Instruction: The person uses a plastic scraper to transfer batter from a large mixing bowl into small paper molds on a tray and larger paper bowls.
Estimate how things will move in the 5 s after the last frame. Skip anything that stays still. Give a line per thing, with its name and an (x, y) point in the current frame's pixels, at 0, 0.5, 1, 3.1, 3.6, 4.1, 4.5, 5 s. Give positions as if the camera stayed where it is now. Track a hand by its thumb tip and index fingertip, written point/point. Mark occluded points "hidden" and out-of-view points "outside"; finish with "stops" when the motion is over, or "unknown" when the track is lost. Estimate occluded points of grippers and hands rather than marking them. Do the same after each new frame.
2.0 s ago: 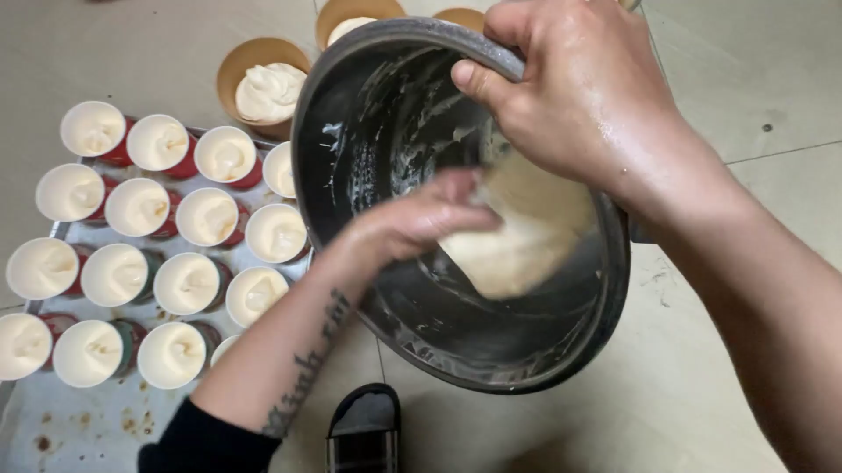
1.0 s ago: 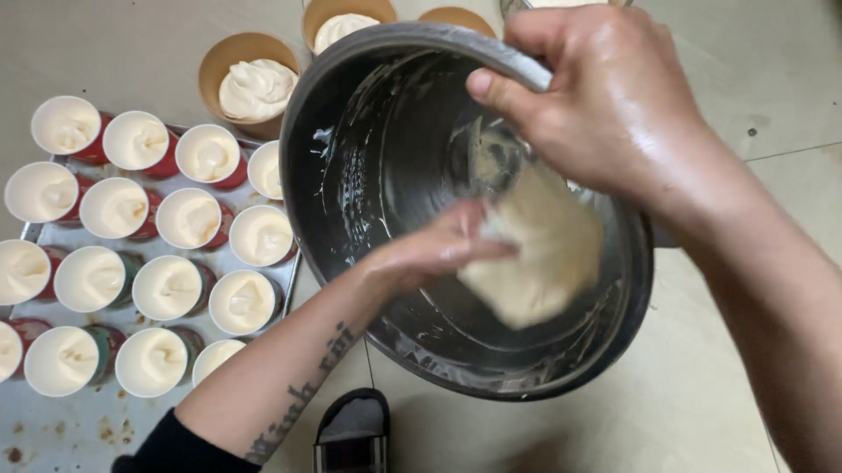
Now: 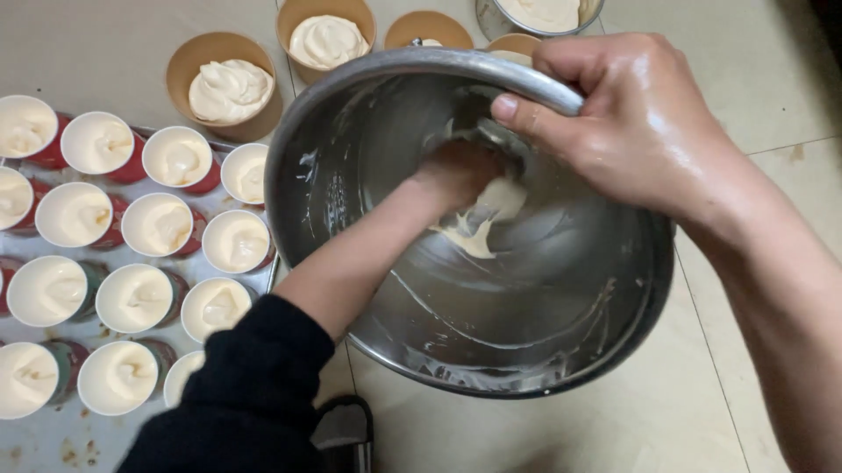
large steel mixing bowl: (470, 222) (469, 224) (470, 223) hidden hidden (512, 173) (475, 202) (480, 190)
white plastic dough scraper: (497, 194) (484, 168) (476, 204) outside outside (221, 218) (506, 170) (515, 272)
left hand: (506, 169)/(503, 165) (454, 183)/(479, 150) (464, 215)/(463, 198) outside outside (225, 255)/(162, 201) (476, 162)/(497, 158) (503, 282)/(514, 250)
right hand: (511, 109)/(536, 131) (501, 110)/(510, 121) (506, 106)/(511, 120) unknown

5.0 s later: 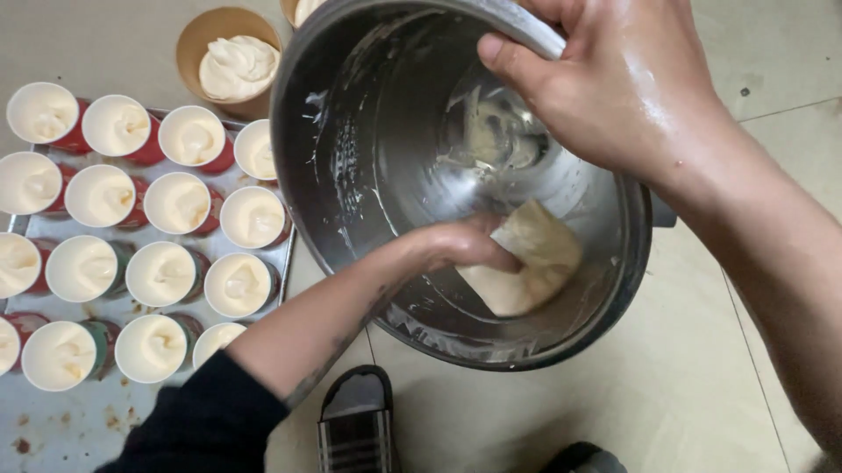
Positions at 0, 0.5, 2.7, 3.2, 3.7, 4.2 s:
large steel mixing bowl: (462, 177) (460, 193) (499, 170) (543, 178) (660, 150) (615, 158)
white plastic dough scraper: (522, 259) (487, 198) (73, 334) (501, 170) (780, 49) (567, 176)
left hand: (508, 269)/(522, 236) (455, 208)/(468, 184) (110, 353)/(54, 329) (461, 205)/(473, 147) (736, 73)/(759, 23) (551, 169)/(556, 166)
right hand: (502, 50)/(516, 61) (504, 70)/(510, 79) (552, 46)/(548, 22) (677, 84)/(672, 62) (794, 240)/(778, 220) (707, 328)/(674, 336)

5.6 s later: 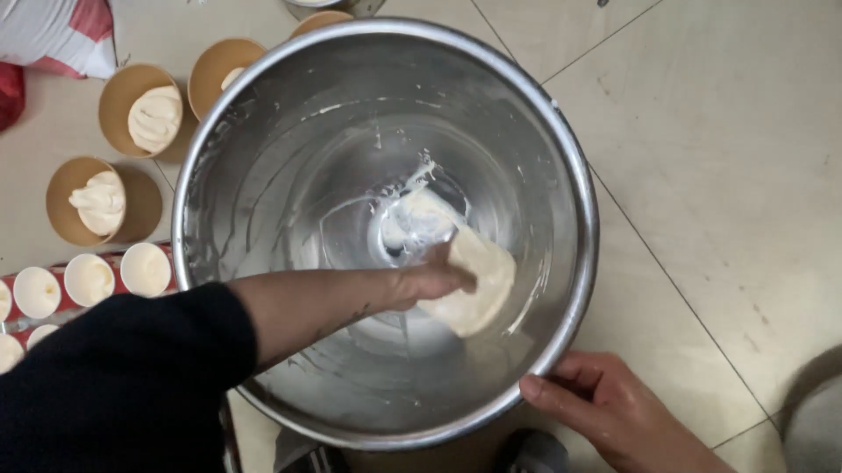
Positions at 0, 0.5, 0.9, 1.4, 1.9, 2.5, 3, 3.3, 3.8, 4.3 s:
large steel mixing bowl: (385, 234) (397, 245) (391, 229) (391, 249) (408, 240) (389, 224) (404, 237) (393, 230) (388, 263) (376, 250)
white plastic dough scraper: (470, 281) (426, 222) (458, 304) (417, 227) (468, 344) (449, 268) (456, 244) (444, 243) (482, 348) (446, 279)
left hand: (468, 292)/(456, 245) (416, 234)/(429, 218) (449, 306)/(464, 281) (410, 235)/(422, 213) (461, 348)/(485, 323) (436, 269)/(448, 238) (444, 255)/(467, 232) (425, 247)/(433, 218) (467, 343)/(494, 312) (431, 283)/(441, 252)
right hand: (528, 395)/(507, 406) (497, 449)/(479, 434) (506, 424)/(487, 423) (513, 448)/(486, 429) (479, 463)/(459, 447) (510, 413)/(492, 416) (507, 452)/(494, 442) (531, 388)/(508, 395) (483, 471)/(459, 432) (511, 433)/(493, 430)

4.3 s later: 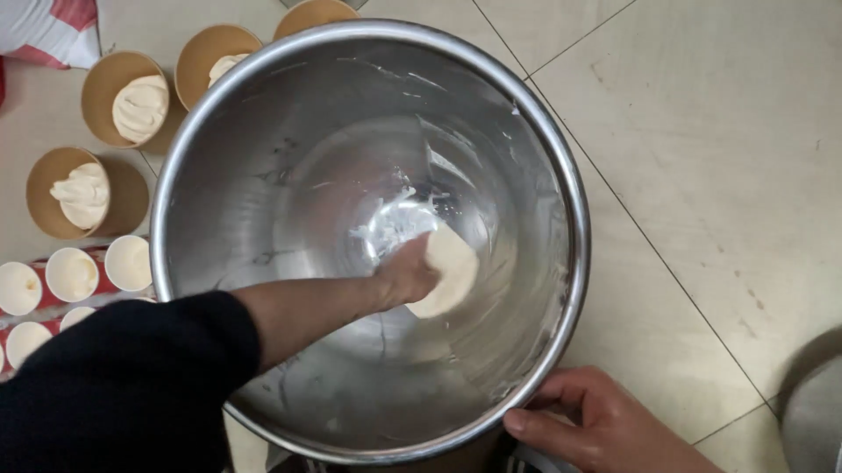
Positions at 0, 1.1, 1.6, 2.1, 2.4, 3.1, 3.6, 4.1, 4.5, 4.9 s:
large steel mixing bowl: (371, 242) hidden hidden outside stops
white plastic dough scraper: (443, 271) outside outside outside outside outside (104, 466) (119, 405) (98, 328) (129, 291)
left hand: (428, 276)/(438, 244) outside outside outside outside outside outside outside/(4, 415) outside outside

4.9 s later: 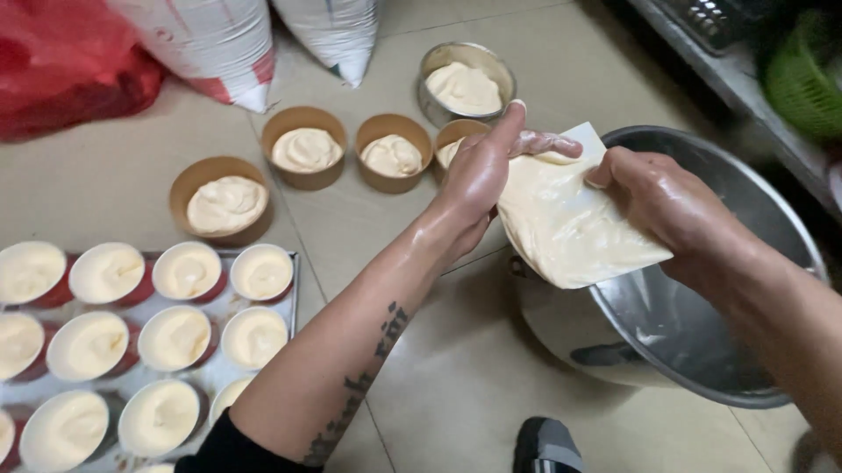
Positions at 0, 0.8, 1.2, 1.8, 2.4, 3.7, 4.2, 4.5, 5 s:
white plastic dough scraper: (579, 210) (247, 281) (206, 237) (243, 269) (173, 303) outside outside (115, 441) (112, 436)
left hand: (518, 108)/(577, 156) (197, 312)/(244, 296) (105, 451)/(158, 401) outside outside outside outside outside outside
right hand: (603, 176)/(575, 194) (251, 251)/(251, 259) (224, 231)/(230, 240) (255, 250)/(251, 246) (195, 284)/(217, 302) outside (76, 472)/(115, 447) (102, 417)/(124, 426) (102, 408)/(118, 419)

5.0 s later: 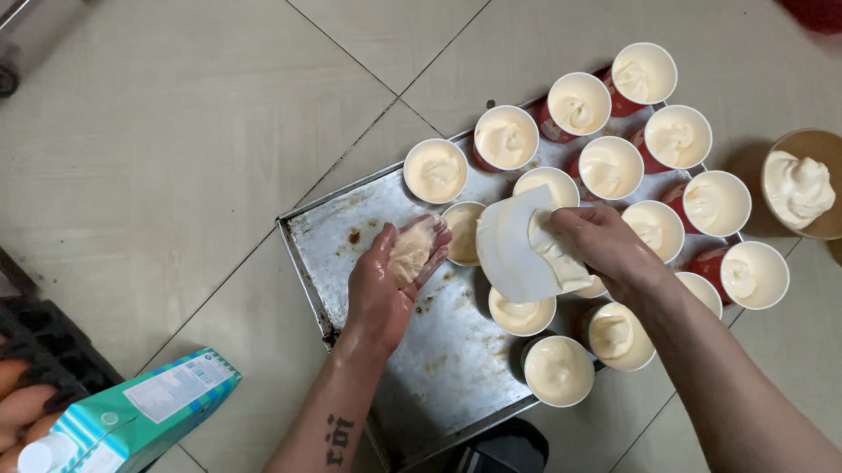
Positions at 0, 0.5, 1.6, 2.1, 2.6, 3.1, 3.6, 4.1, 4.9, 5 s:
white plastic dough scraper: (529, 246) (563, 269) (632, 326) (466, 270) (512, 240) (515, 241) (535, 245) (603, 324) outside (810, 315)
left hand: (384, 222)/(423, 214) (472, 220)/(496, 235) (434, 279)/(475, 267) (426, 260)/(458, 251) (373, 208)/(410, 200) (403, 179)/(431, 185) (413, 180)/(441, 186) (527, 258)/(557, 276) (442, 252)/(485, 229) (430, 249)/(472, 219)
right hand: (551, 225)/(543, 241) (577, 233)/(581, 254) (666, 379)/(692, 391) (491, 320)/(486, 272) (527, 220)/(530, 241) (529, 216)/(524, 228) (552, 217)/(548, 234) (609, 289)/(616, 292) outside outside

